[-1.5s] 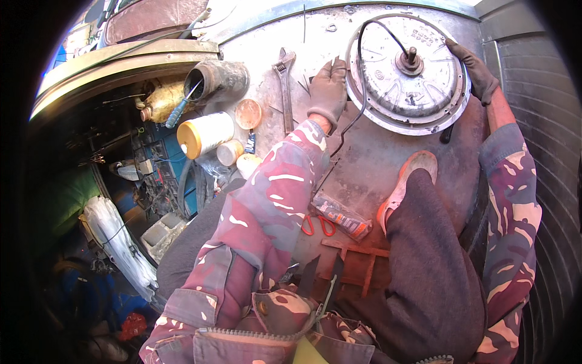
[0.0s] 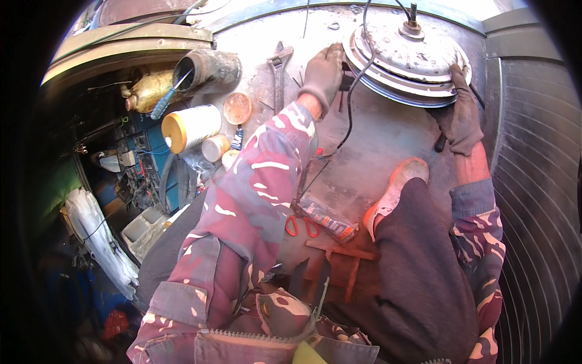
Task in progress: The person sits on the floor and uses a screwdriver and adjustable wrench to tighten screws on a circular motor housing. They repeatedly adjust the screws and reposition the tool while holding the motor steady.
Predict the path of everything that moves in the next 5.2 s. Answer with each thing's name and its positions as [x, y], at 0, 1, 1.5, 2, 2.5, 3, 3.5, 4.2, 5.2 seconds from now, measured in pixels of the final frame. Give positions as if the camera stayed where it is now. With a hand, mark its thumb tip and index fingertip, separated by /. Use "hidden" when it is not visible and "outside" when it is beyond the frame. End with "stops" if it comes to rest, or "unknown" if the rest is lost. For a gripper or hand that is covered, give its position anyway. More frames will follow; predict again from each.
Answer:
adjustable wrench: [278, 80] [282, 90] [310, 1] [398, 25] [399, 30] [397, 29] [397, 7] [396, 30] [407, 11]
left hand: [338, 46]/[338, 48] [286, 104]/[276, 101] [305, 48]/[306, 42] [360, 33]/[349, 25] [362, 36]/[349, 31] [355, 38]/[344, 31] [361, 30]/[349, 30] [362, 42]/[347, 38] [370, 27]/[359, 23]
right hand: [455, 66]/[436, 57] [444, 76]/[432, 70] stops

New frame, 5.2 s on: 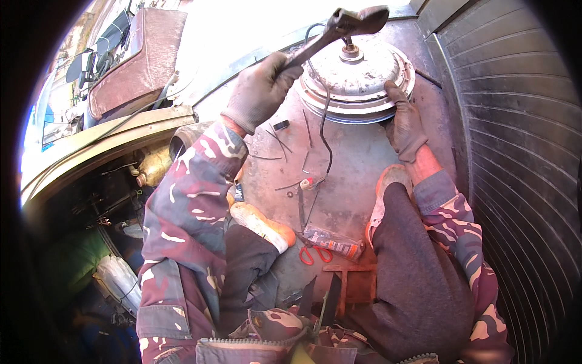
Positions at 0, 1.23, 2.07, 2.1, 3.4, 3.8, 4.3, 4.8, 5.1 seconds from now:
adjustable wrench: [317, 45] [254, 152] [279, 105] [286, 102] [330, 87] [323, 85] [348, 79] [368, 64] [367, 69]
left hand: [297, 73]/[290, 71] [263, 158]/[271, 168] [303, 134]/[306, 124] [309, 129]/[311, 121] [328, 111]/[324, 100] [321, 108]/[318, 105] [326, 123]/[318, 111] [339, 95]/[330, 80] [336, 101]/[326, 85]
right hand: [387, 84]/[379, 79] [399, 82]/[386, 76] [395, 84]/[385, 79] [394, 84]/[385, 78] [383, 83]/[375, 85] stops

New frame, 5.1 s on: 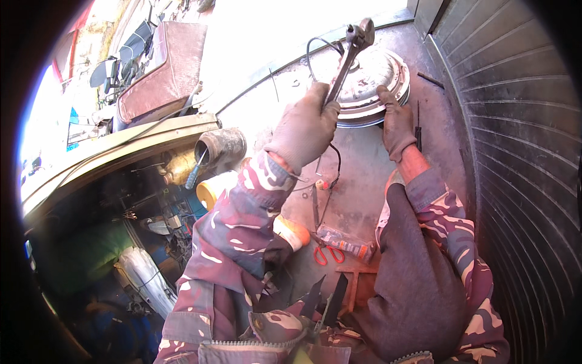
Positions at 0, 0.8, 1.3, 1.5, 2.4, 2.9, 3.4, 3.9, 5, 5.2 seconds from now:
adjustable wrench: [341, 76] [265, 175] [260, 161] stops
small metal screw: hidden hidden hidden hidden hidden [320, 138] [347, 155] hidden [351, 157] [353, 157]
left hand: [332, 106]/[326, 93] [272, 174]/[273, 174] [271, 167]/[270, 166] [272, 172]/[265, 172] [301, 164]/[298, 162] [317, 144]/[315, 135] [341, 160]/[342, 149] [345, 159]/[342, 150] [322, 171]/[317, 171] [324, 172]/[317, 172]
right hand: [378, 88]/[377, 91] [389, 86]/[385, 82] [390, 90]/[385, 87] [393, 90]/[386, 89] [390, 94]/[386, 95] [367, 134]/[362, 139] [350, 143]/[346, 151] [348, 147]/[347, 158] [353, 153]/[354, 160] [356, 152]/[356, 159]

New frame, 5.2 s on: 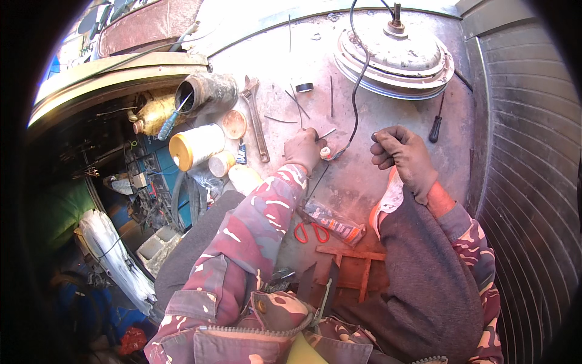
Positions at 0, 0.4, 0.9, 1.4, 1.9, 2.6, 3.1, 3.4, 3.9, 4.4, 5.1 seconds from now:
silver L-shaped hex key: [326, 134] [320, 128] [355, 131] [365, 136] [364, 137] [372, 119] [348, 81] [360, 44] [362, 48] [365, 49] [371, 49]
small metal screw: [374, 136] [378, 138] [382, 129] [380, 133] [377, 137] [401, 123] [388, 83] [379, 59] [372, 63] stops
left hand: [323, 142]/[314, 140] [316, 136]/[310, 136] [335, 140]/[341, 130] [344, 142]/[350, 133] [348, 139]/[350, 131] [353, 116]/[360, 125] [329, 70]/[339, 78] [344, 29]/[342, 40] [352, 32]/[346, 36] [362, 37]/[352, 35] [368, 37]/[356, 36]
right hand: [380, 132]/[375, 138] [383, 133]/[379, 138] [388, 129]/[382, 124] [385, 133]/[378, 128] [382, 137]/[376, 131] [380, 118]/[374, 113] [394, 107]/[394, 90] [399, 95]/[402, 75] stops

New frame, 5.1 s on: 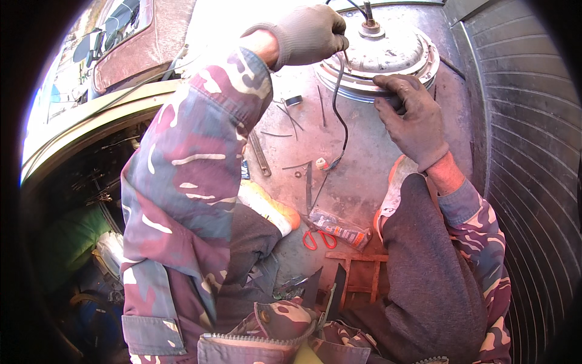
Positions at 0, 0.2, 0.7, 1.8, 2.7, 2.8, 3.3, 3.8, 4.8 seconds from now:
left hand: [341, 43]/[331, 43] [346, 40]/[343, 45] [343, 47]/[343, 46] [349, 44]/[359, 39] [345, 43]/[354, 43] [346, 41]/[354, 42] [352, 49]/[346, 41] [348, 47]/[364, 33] [336, 41]/[349, 41]

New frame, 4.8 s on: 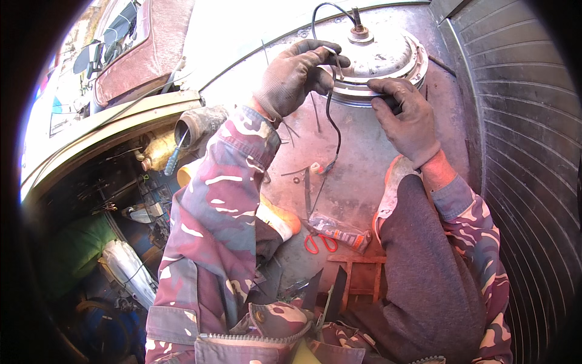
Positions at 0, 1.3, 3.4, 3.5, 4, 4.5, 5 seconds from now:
silver L-shaped hex key: [337, 62] hidden hidden [352, 64] [352, 61] [350, 65] [348, 69]
small metal screw: [342, 77] hidden hidden [352, 77] stops
left hand: [323, 50]/[336, 48] [346, 60]/[349, 47] [350, 54]/[342, 65] [347, 49]/[358, 56] [347, 38]/[359, 56] [355, 44]/[335, 58] [360, 56]/[360, 50]

